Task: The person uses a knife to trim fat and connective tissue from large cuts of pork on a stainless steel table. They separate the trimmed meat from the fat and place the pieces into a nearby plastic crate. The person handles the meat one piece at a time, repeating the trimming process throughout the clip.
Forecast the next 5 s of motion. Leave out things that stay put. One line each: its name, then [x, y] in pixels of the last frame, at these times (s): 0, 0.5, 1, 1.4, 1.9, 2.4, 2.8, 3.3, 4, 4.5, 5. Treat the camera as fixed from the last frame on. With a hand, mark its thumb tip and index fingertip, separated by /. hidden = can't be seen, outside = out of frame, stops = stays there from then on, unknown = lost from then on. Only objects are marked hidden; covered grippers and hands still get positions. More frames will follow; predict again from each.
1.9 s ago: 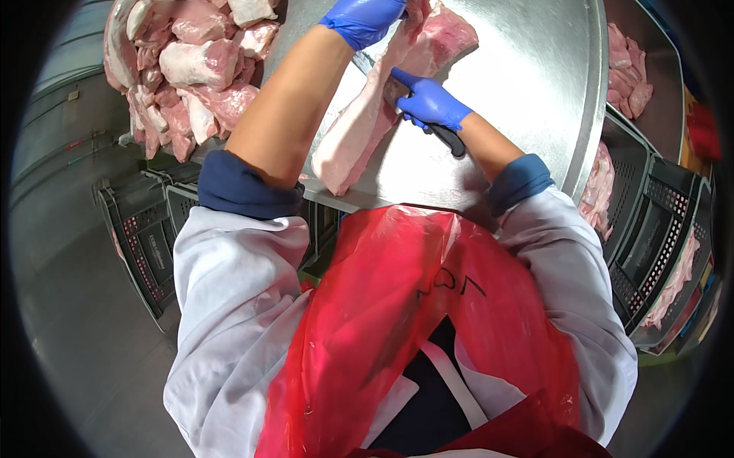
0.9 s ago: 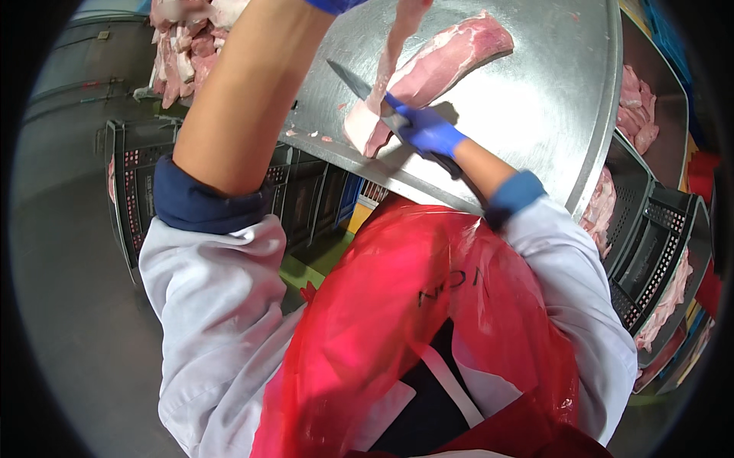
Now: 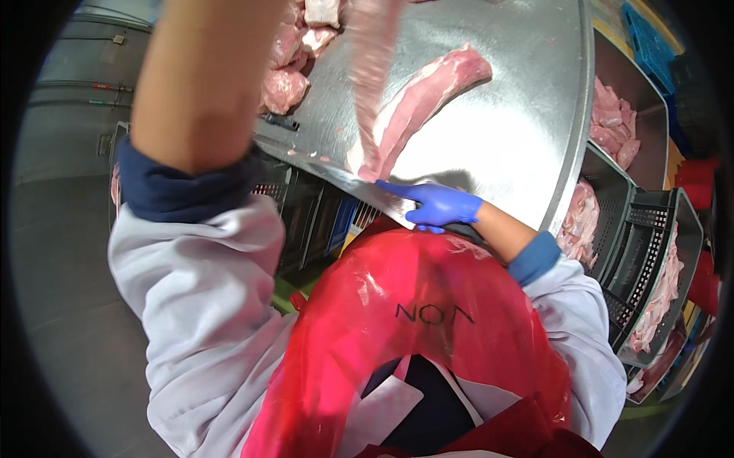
large black-handled knife: [390, 204] [475, 96] [474, 154] [477, 77] [451, 82] [450, 132] [422, 124] [413, 164] [396, 179] [374, 188] [432, 104]
long wide fat strip: [537, 157] [590, 216] hidden hidden hidden hidden hidden hidden hidden hidden hidden
long narrow fat strip: hidden hidden hidden hidden [439, 83] [428, 78] [411, 73] [382, 69] [322, 95] [318, 105] [572, 198]
right hand: [410, 211]/[377, 176] [470, 120]/[476, 95] [490, 169]/[488, 134] [474, 87]/[488, 64] [453, 93]/[452, 70] [450, 128]/[445, 100] [428, 132]/[424, 107] [423, 173]/[413, 143] [402, 181]/[389, 151] [386, 194]/[370, 176] [433, 117]/[437, 87]

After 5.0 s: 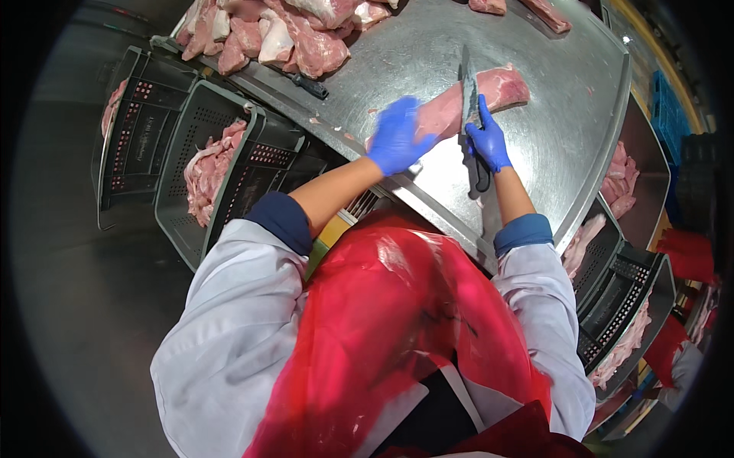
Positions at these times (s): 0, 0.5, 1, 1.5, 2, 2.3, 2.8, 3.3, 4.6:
large black-handled knife: [470, 114] [480, 96] [443, 174] [481, 138] [434, 145] [419, 183] [456, 182] [543, 177] [530, 87]
long pork loin: [447, 110] [450, 108] [450, 104] [467, 111] [467, 108] [467, 108] [467, 108] [477, 107] [512, 126]
short pork trimming: hidden hidden hidden hidden [427, 120] [403, 123] [212, 160] hidden hidden
left hand: [440, 147]/[434, 120] [421, 176]/[416, 138] [351, 100]/[344, 91] [449, 110]/[442, 112] [435, 102]/[435, 104] [409, 110]/[410, 109] [186, 157]/[187, 148] [453, 151]/[450, 138] [494, 62]/[492, 60]
right hand: [468, 127]/[479, 100] [479, 103]/[486, 75] [438, 192]/[457, 161] [467, 154]/[495, 128] [434, 155]/[445, 126] [421, 199]/[428, 163] [460, 203]/[474, 170] [534, 198]/[556, 172] [525, 95]/[541, 79]

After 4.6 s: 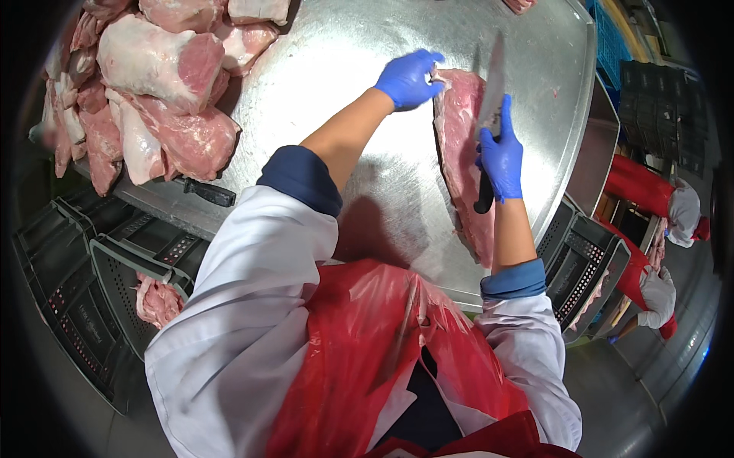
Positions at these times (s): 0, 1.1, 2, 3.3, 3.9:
large black-handled knife: [491, 114] [463, 102] [491, 251] [553, 157] [458, 268]
long pork loin: [464, 160] [467, 173] [465, 175] [472, 170] [499, 176]
thin strip of connective tissue: hidden [456, 88] [380, 181] hidden hidden
left hand: [439, 76]/[434, 69] [457, 78]/[463, 73] [316, 172]/[320, 164] [419, 199]/[410, 166] [386, 160]/[378, 142]
right hand: [485, 129]/[504, 99] [469, 116]/[458, 80] [505, 269]/[499, 239] [544, 164]/[567, 148] [465, 294]/[475, 269]

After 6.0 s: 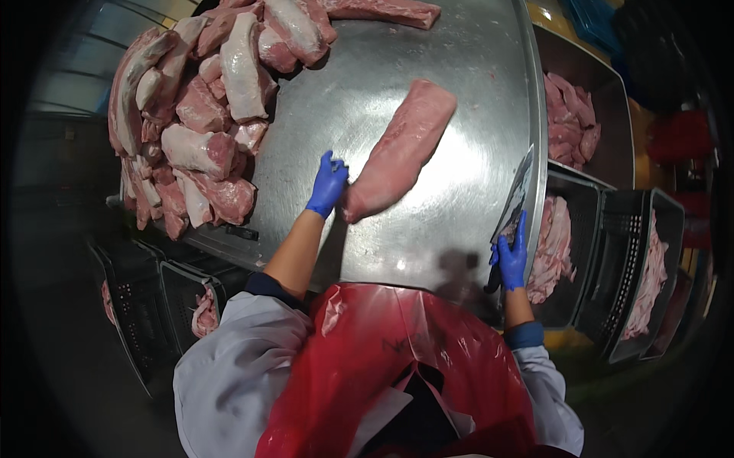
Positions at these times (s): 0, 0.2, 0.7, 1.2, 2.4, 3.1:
large black-handled knife: [510, 220] [509, 218] [498, 207] [457, 121] [473, 287] [531, 213]
fat-covered pork loin: [401, 149] [419, 184] [409, 165] hidden [410, 158] [398, 166]
left hand: [353, 162]/[347, 150] [432, 210]/[419, 167] [408, 141]/[401, 115] unknown
right hand: [500, 237]/[523, 212] [498, 236]/[521, 213] [491, 213]/[515, 190] [455, 126]/[468, 99] [477, 311]/[486, 275] [521, 233]/[543, 200]

